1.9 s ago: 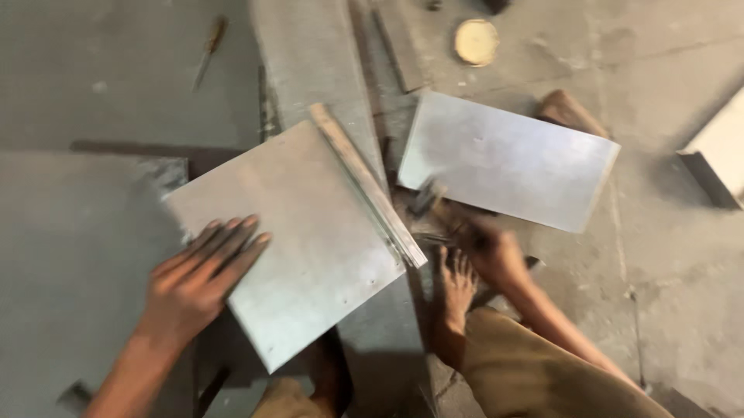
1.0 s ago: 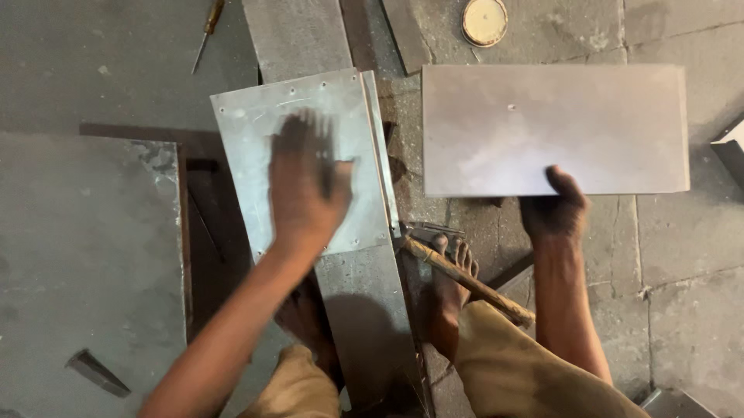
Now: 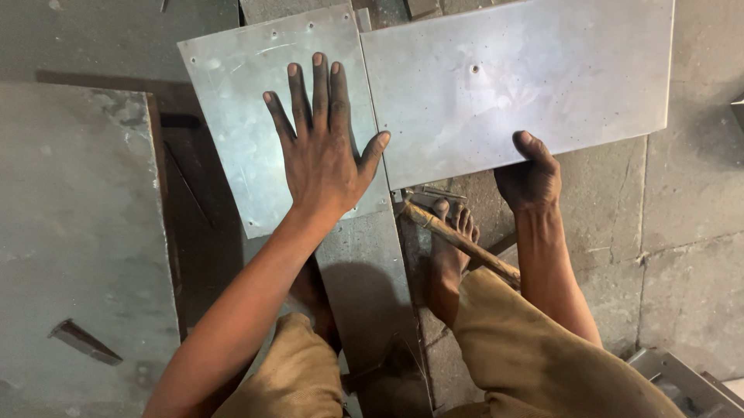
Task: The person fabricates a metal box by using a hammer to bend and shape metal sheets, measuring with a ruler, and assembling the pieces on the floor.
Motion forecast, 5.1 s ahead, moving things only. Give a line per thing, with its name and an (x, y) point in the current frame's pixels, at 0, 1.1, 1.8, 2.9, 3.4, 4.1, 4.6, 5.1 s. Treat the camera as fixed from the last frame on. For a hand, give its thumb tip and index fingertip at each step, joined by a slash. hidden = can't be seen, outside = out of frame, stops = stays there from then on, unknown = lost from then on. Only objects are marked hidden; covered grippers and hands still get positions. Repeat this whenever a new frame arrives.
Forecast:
square metal sheet with folded edge: (282, 122) (278, 115) (295, 111) (285, 119) stops
rectangular metal tray panel with a hole: (520, 84) (492, 120) (492, 120) (521, 78) (517, 76) (522, 74) (523, 81) (521, 80)
steel hammer with wooden handle: (448, 235) (471, 193) (447, 248) stops
left hand: (390, 135)/(331, 70) (352, 110)/(343, 61) (383, 120)/(361, 55) (384, 131)/(340, 71) (387, 131)/(342, 69) (363, 118)/(324, 66) (381, 126)/(318, 71) (377, 124)/(319, 70)
right hand: (524, 137)/(514, 126) (484, 206)/(490, 180) (455, 214)/(449, 203) (540, 125)/(531, 108) (540, 126)/(532, 109) (538, 125)/(525, 108) (537, 129)/(526, 116) (535, 127)/(523, 119)

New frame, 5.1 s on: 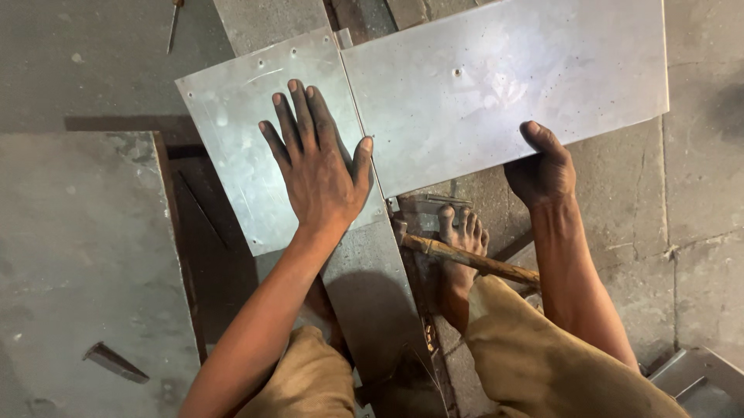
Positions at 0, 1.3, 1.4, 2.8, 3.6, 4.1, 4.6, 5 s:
square metal sheet with folded edge: (285, 143) (285, 140) (286, 142) (246, 89) (235, 105) (299, 134) (280, 138) (288, 141)
rectangular metal tray panel with a hole: (511, 81) (514, 77) (516, 77) (512, 105) (512, 105) (519, 89) (564, 53) (579, 40)
steel hammer with wooden handle: (456, 255) (456, 255) (456, 255) (482, 119) (456, 242) stops
left hand: (368, 139)/(308, 94) (371, 141)/(307, 92) (366, 125)/(297, 75) (247, 205)/(287, 177) (154, 94)/(146, 50) (388, 125)/(353, 55) (375, 130)/(338, 66) (358, 135)/(321, 84)
right hand: (531, 127)/(520, 118) (532, 128)/(518, 123) (532, 128)/(517, 122) (486, 181)/(509, 136) (478, 199)/(465, 192) (524, 127)/(493, 146) (569, 92)/(548, 100) (593, 87)/(592, 80)

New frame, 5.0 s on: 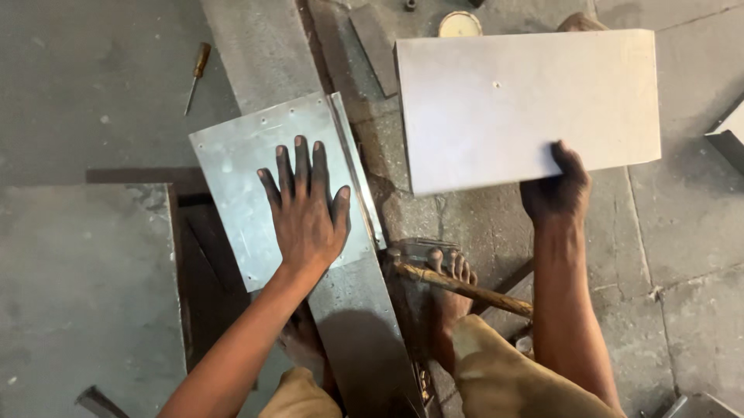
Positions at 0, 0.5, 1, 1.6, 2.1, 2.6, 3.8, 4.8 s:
square metal sheet with folded edge: (288, 192) (292, 189) (291, 188) (290, 185) (270, 86) (175, 188) (229, 67) (229, 67)
rectangular metal tray panel with a hole: (529, 110) (479, 127) (471, 133) (467, 133) (462, 116) hidden (209, 315) (209, 315)
left hand: (349, 187)/(317, 145) (363, 194)/(314, 145) (363, 194)/(314, 146) (364, 191)/(314, 143) (296, 77)/(249, 29) outside (142, 416)/(129, 398) outside/(216, 407)
right hand: (554, 144)/(553, 139) (510, 166)/(502, 154) (508, 168)/(500, 158) (506, 168)/(497, 157) (535, 141)/(518, 120) (433, 304)/(423, 184) (370, 284)/(370, 277) (412, 278)/(431, 259)

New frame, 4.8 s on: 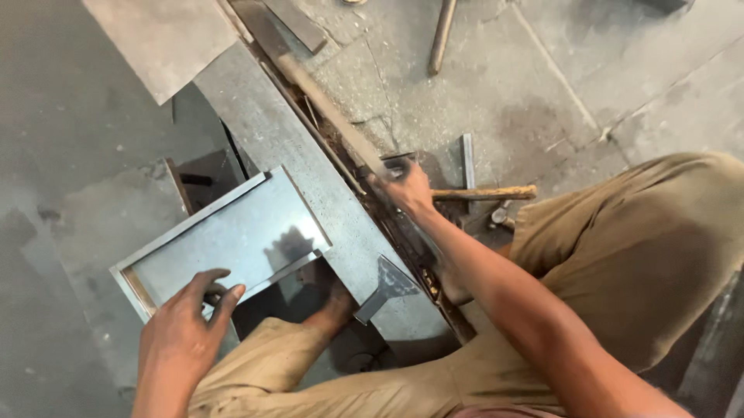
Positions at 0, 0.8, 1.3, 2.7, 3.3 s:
steel hammer with wooden handle: (463, 194) (463, 194) (463, 194) (425, 199) (388, 228)
long flat metal strip: (325, 104) (289, 105) (308, 177) stops
wide-bladed steel chisel: (387, 288) (409, 316) (407, 341) (407, 341) (379, 330)
left hand: (240, 289)/(224, 275) (400, 316)/(400, 300) (286, 261)/(285, 247) (336, 266)/(312, 256) (362, 287)/(352, 298)
right hand: (376, 183)/(390, 166) (340, 191)/(347, 149) (339, 235)/(344, 192) (424, 198)/(430, 183) (368, 227)/(370, 216)

